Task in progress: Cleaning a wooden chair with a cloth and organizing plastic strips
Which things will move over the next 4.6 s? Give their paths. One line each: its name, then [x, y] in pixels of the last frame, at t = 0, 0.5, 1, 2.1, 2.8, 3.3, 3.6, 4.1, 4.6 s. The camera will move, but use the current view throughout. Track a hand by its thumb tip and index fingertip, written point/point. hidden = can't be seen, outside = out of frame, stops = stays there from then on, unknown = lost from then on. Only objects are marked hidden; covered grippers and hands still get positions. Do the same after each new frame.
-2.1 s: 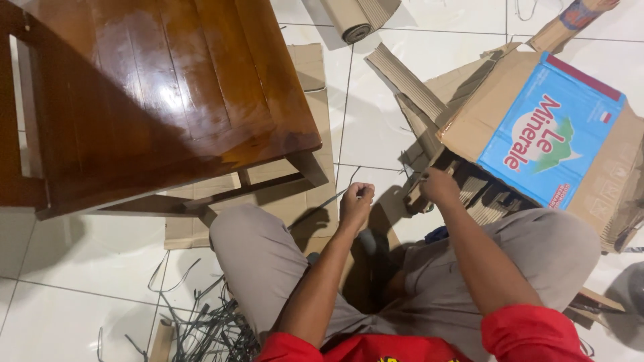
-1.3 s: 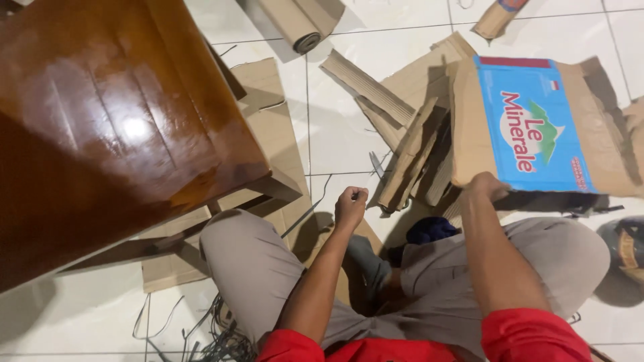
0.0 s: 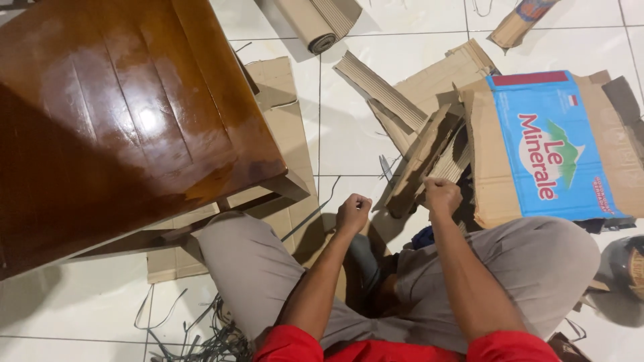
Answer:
corrugated cardboard strip: [448, 161] [403, 161] [364, 195] [316, 180] [277, 180] [280, 179] [286, 178] [285, 178] [290, 182]
left hand: [370, 202]/[367, 203] [374, 198]/[371, 161] [377, 206]/[375, 174] [310, 196]/[302, 195] [278, 179]/[258, 175] [297, 172]/[290, 169] [299, 172]/[299, 172] [305, 160]/[306, 170] [316, 168]/[304, 152]
right hand: [429, 182]/[430, 181] [392, 180]/[390, 169] [369, 182]/[358, 167] [325, 194]/[320, 156] [285, 177]/[281, 137] [289, 191]/[289, 164] [285, 191]/[296, 186] [289, 192]/[298, 181] [312, 183]/[315, 172]

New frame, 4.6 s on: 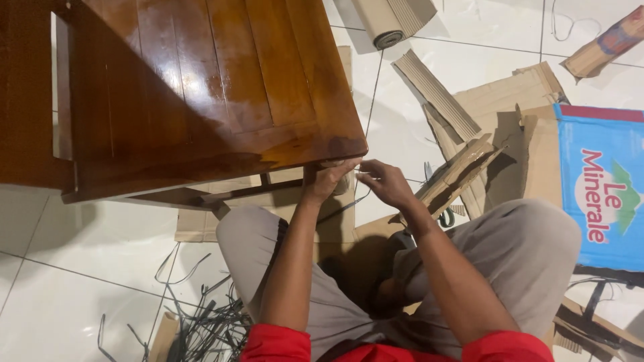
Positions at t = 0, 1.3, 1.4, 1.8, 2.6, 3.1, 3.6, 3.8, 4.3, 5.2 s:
corrugated cardboard strip: [338, 173] [339, 186] [338, 188] [317, 176] stops
left hand: [368, 164]/[358, 146] [359, 192]/[318, 177] [358, 194]/[319, 179] [344, 209]/[309, 193] [275, 266]/[264, 263] [259, 280]/[254, 279] [281, 279]/[272, 277] [283, 281]/[274, 281] [286, 301]/[288, 299] [226, 285]/[235, 278]
right hand: [359, 178]/[363, 168] [368, 200]/[372, 187] [365, 208]/[366, 197] [342, 235]/[345, 228] [283, 276]/[284, 265] [281, 257]/[280, 248] [255, 248]/[248, 238] [265, 243]/[260, 233] [260, 284]/[263, 279] [241, 276]/[244, 274]

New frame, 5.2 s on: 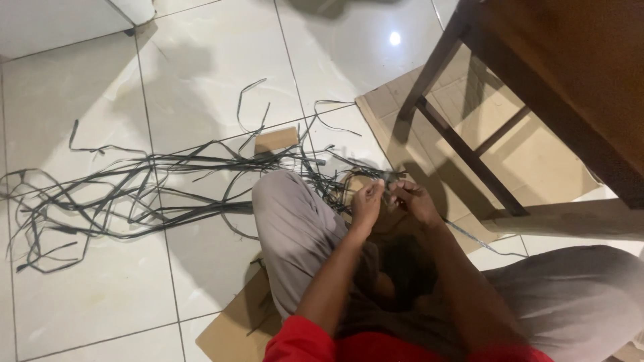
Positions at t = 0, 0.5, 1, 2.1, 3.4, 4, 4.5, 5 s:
left hand: [378, 180]/[379, 182] [369, 170]/[370, 178] [355, 166]/[354, 165] [369, 167]/[367, 167] [354, 197]/[337, 181] [384, 188]/[388, 173] [388, 181]/[392, 174] [378, 175]/[367, 156]
right hand: [391, 188]/[392, 190] [408, 187]/[409, 193] [424, 182]/[423, 190] [402, 193]/[405, 195] [394, 200]/[396, 194] [410, 191]/[412, 184] [416, 183]/[414, 186] [420, 177]/[415, 187]

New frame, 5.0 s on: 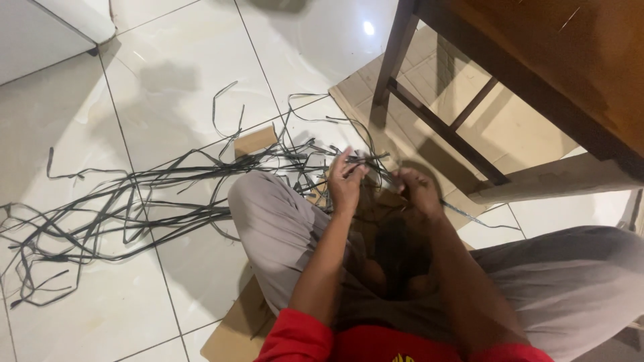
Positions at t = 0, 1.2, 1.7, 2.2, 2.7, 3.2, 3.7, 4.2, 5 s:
corrugated cardboard strip: [538, 179] [538, 179] [538, 179] [538, 179] [543, 180] [562, 180] [560, 182] [542, 191] [566, 185]
black plastic strip: [382, 171] [401, 173] [442, 179] [566, 215] outside [604, 195] [607, 198] [605, 201] [563, 167]
left hand: [362, 167]/[349, 150] [392, 166]/[389, 156] [440, 178]/[437, 178] [560, 206]/[551, 166] [572, 196]/[567, 167] [567, 185]/[575, 166] [550, 189]/[564, 170] [522, 158]/[527, 150] [563, 162]/[558, 157]
right hand: [404, 165]/[400, 177] [417, 171]/[409, 172] [447, 189]/[444, 189] [577, 223]/[574, 224] outside [601, 191]/[591, 193] [576, 175]/[594, 190] [579, 172]/[596, 195] [575, 176]/[592, 193]

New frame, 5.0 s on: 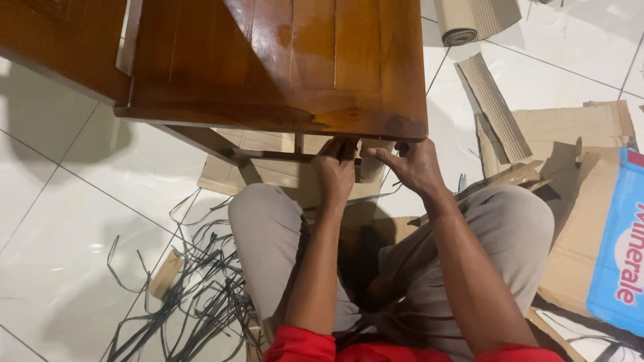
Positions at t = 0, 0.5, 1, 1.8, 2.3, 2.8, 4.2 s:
black plastic strip: [360, 148] [358, 148] [366, 150] [384, 167] [382, 168] [379, 165] [382, 158]
left hand: [358, 145]/[355, 141] [356, 155]/[352, 159] [365, 154]/[365, 159] [385, 165]/[384, 171] [393, 173]/[389, 174] [387, 177]/[385, 173] [384, 172]/[390, 168]
right hand: [370, 152]/[394, 151] [368, 148]/[394, 146] [372, 149]/[394, 150] [388, 184]/[387, 184] [387, 197]/[381, 196] [390, 169]/[391, 164] [406, 167]/[395, 159]

